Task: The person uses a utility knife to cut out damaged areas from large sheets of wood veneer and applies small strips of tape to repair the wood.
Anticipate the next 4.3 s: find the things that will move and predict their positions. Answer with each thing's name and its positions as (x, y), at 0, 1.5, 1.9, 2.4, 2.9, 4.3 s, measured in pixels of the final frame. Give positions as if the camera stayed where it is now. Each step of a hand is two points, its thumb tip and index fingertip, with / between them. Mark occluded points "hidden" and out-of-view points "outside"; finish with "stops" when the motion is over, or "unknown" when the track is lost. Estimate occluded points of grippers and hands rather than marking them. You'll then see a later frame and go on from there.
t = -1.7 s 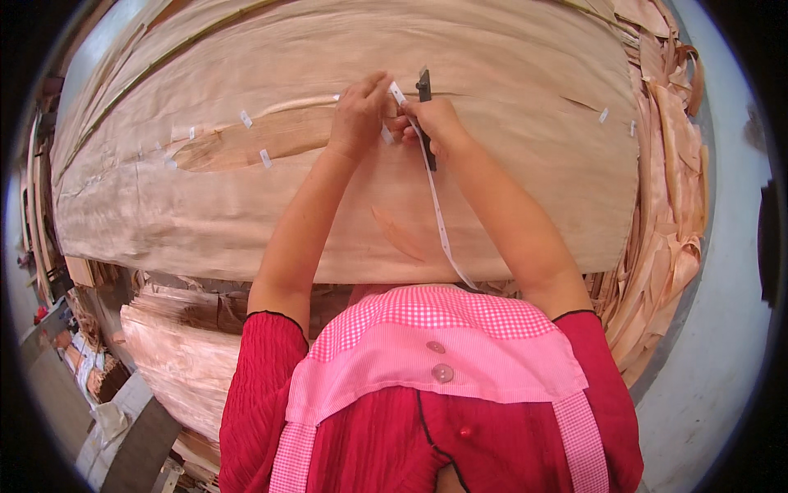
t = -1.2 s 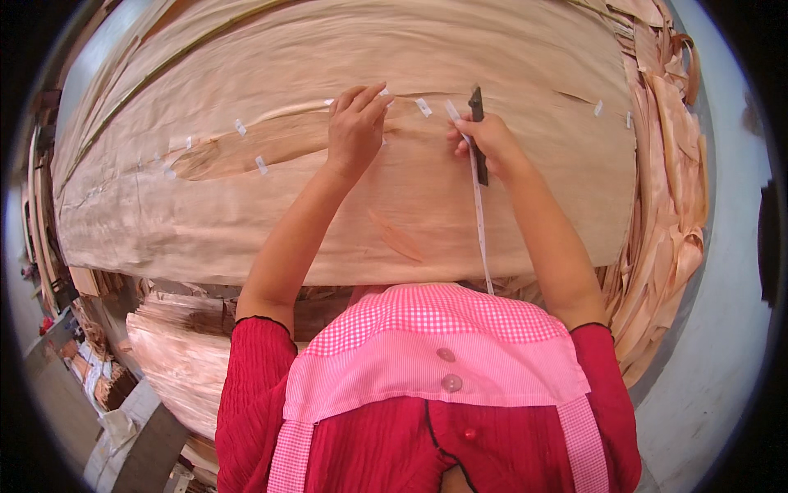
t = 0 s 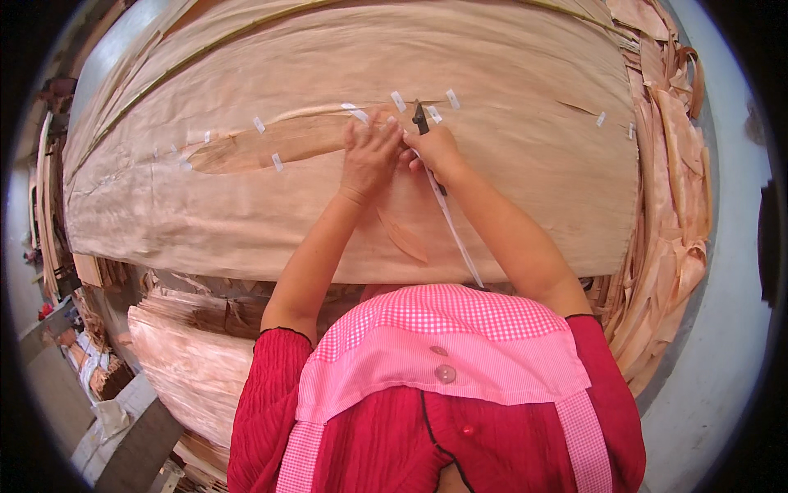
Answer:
black utility knife: (428, 143) (630, 276) (655, 257) (664, 174) (631, 41) outside
long white tape strip: (446, 212) (606, 297) (646, 269) (649, 191) (633, 51) hidden
large wood veneer sheet: (363, 142) (363, 142) (363, 142) (363, 142) (363, 142) (361, 66)
long bamboo stick: (203, 52) (203, 52) (203, 52) (203, 52) (203, 52) (573, 3)
left hand: (398, 151)/(398, 126) (569, 224)/(576, 196) (576, 218)/(575, 194) (598, 206)/(591, 191) (636, 145)/(633, 133) (634, 121)/(634, 129)
right hand: (405, 133)/(405, 145) (628, 263)/(622, 263) (655, 246)/(653, 246) (658, 164)/(655, 166) (622, 35)/(620, 38) (593, 1)/outside

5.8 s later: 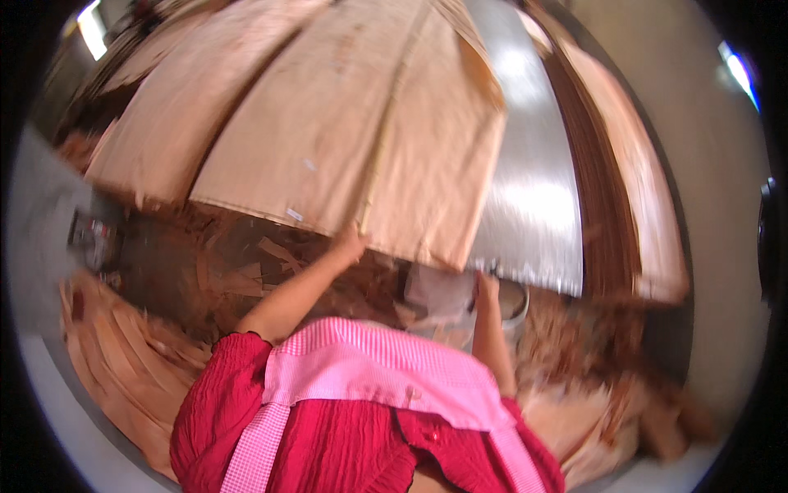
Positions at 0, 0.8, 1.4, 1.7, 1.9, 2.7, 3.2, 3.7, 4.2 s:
black utility knife: (483, 279) (264, 215) (248, 164) (245, 147) (247, 106) (319, 28) (346, 18) (385, 13) (391, 13)
long white tape strip: hidden (253, 252) (232, 194) (236, 157) (239, 116) (305, 34) (333, 17) (365, 14) (390, 13)
long bamboo stick: (394, 92) (457, 82) stops
left hand: (369, 236)/(356, 229) (190, 296)/(191, 289) (128, 219)/(129, 216) (132, 245)/(133, 246) (155, 179)/(156, 179) (283, 25)/(288, 23) (378, 11)/(390, 8) (381, 13)/(392, 11) (386, 11)/(394, 11)
right hand: (479, 268)/(479, 277) (255, 208)/(257, 214) (250, 150)/(247, 153) (243, 138)/(244, 142) (245, 102)/(248, 106) (321, 24)/(321, 28) (350, 15)/(349, 19) (389, 10)/(388, 12) (389, 11)/(388, 13)

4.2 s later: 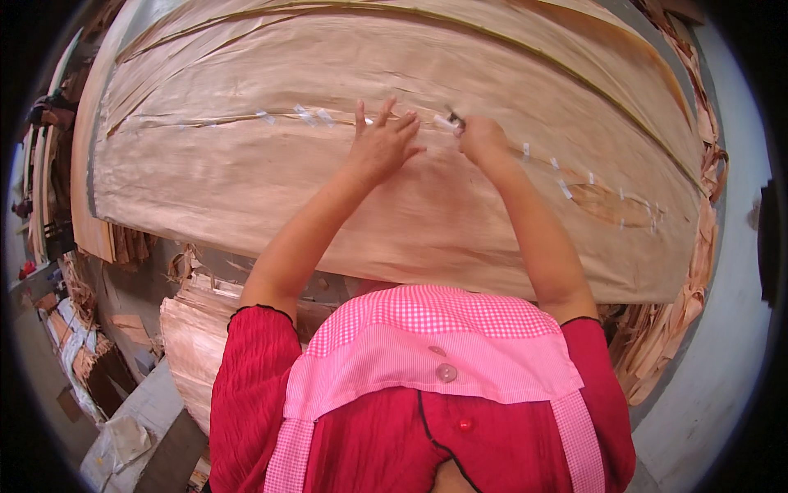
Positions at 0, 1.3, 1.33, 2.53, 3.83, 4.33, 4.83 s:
black utility knife: (459, 123) (454, 122) (454, 101) (388, 137) (613, 357) (645, 363) (678, 306)
long white tape strip: (448, 124) (449, 161) (462, 151) (390, 169) (613, 345) (644, 358) (675, 306)
left hand: (411, 138)/(413, 116) (430, 119)/(429, 93) (432, 119)/(430, 92) (366, 152)/(358, 121) (611, 266)/(624, 250) (667, 275)/(674, 261) (678, 253)/(680, 240)
right hand: (437, 127)/(437, 131) (438, 111)/(437, 116) (441, 115)/(442, 120) (365, 128)/(364, 136) (620, 348)/(616, 340) (648, 354)/(646, 354) (677, 301)/(675, 302)

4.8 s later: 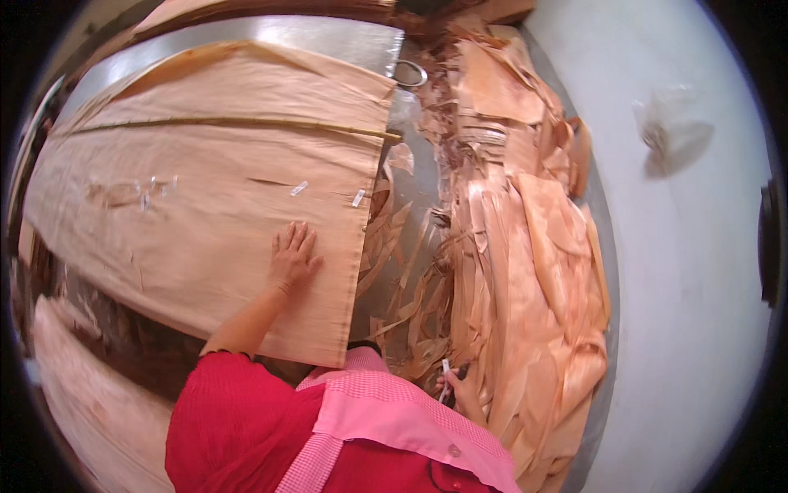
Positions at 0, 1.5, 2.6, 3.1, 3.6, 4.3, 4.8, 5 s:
black utility knife: (458, 382) (388, 84) (331, 111) (385, 58) (385, 81) (413, 71) (403, 67) (406, 70)
long white tape strip: (445, 382) (387, 89) hidden hidden hidden hidden hidden hidden
large wood veneer sheet: (154, 185) (154, 185) (147, 195) (160, 188) (155, 184) (173, 138) (188, 149) (196, 155)
long bamboo stick: (172, 122) (227, 82) (393, 146) (427, 58) (411, 86) (396, 61) (390, 65) (393, 69)
left hand: (319, 258)/(312, 232) (365, 153)/(346, 161) (408, 149)/(395, 152) (398, 168)/(394, 156) (333, 326)/(322, 320) (351, 271)/(339, 278) (334, 301)/(323, 301) (335, 347)/(328, 355)
right hand: (449, 372)/(446, 374) (388, 89)/(382, 77) (335, 125)/(326, 121) (371, 56)/(372, 60) (374, 88)/(378, 87) (403, 75)/(402, 75) (392, 74)/(393, 72) (396, 77)/(396, 76)

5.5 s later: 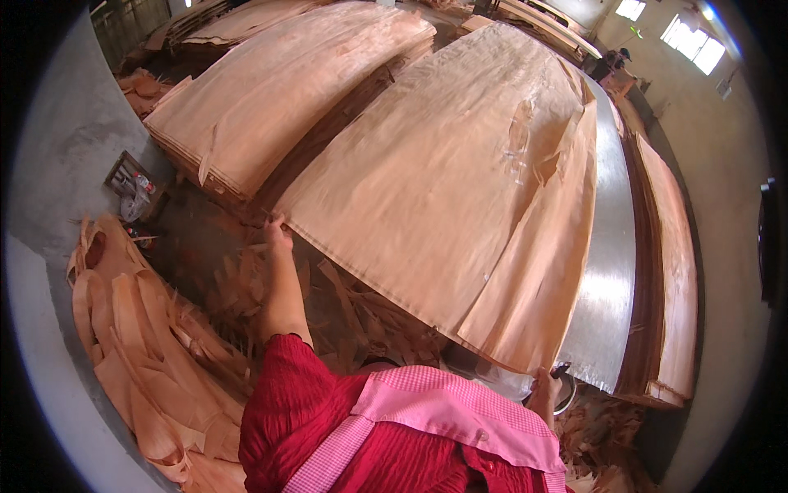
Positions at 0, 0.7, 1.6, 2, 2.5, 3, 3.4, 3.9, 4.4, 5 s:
black utility knife: (552, 380) (583, 377) (580, 361) (526, 330) (619, 337) (619, 380) (609, 393) (539, 391) (569, 372) (407, 248)
large wood veneer sheet: (486, 154) (510, 146) (510, 160) (530, 161) (567, 170) (587, 190) (585, 201) (502, 183) stops
long bamboo stick: (568, 354) (587, 347) (577, 340) (601, 206) stops
left hand: (282, 216)/(276, 208) (311, 232)/(305, 214) (324, 220)/(314, 209) (439, 260)/(445, 243) (473, 281)/(475, 261) (465, 279)/(471, 259) (462, 278)/(468, 258) (477, 278)/(482, 259) (411, 282)/(421, 270) (326, 220)/(319, 205)
right hand: (541, 369)/(542, 370) (573, 371)/(575, 373) (573, 354)/(573, 356) (522, 327)/(531, 325) (611, 333)/(610, 333) (614, 374)/(613, 375) (607, 389)/(610, 392) (542, 378)/(537, 383) (565, 365)/(564, 370) (391, 248)/(393, 255)

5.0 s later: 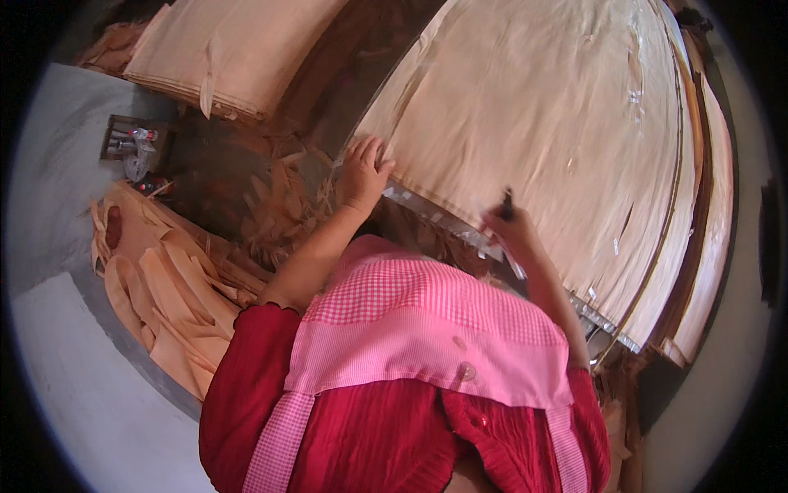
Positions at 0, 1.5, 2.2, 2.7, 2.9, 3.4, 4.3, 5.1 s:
black utility knife: (505, 216) (447, 125) (496, 85) (481, 62) (502, 37) (465, 199) (402, 189) (401, 178)
long white tape strip: (510, 256) (435, 132) hidden hidden hidden (448, 178) (386, 160) (379, 168)
left hand: (390, 161)/(378, 141) (389, 156)/(400, 139) (412, 122)/(421, 101) (451, 48)/(459, 39) (449, 54)/(456, 37) (365, 145)/(363, 120) (367, 160)/(372, 156) (369, 156)/(371, 151)
right hand: (485, 214)/(485, 221) (448, 134)/(451, 132) (487, 89)/(487, 94) (468, 50)/(468, 59) (493, 44)/(493, 46) (454, 184)/(452, 180) (388, 170)/(389, 168) (383, 180)/(385, 172)

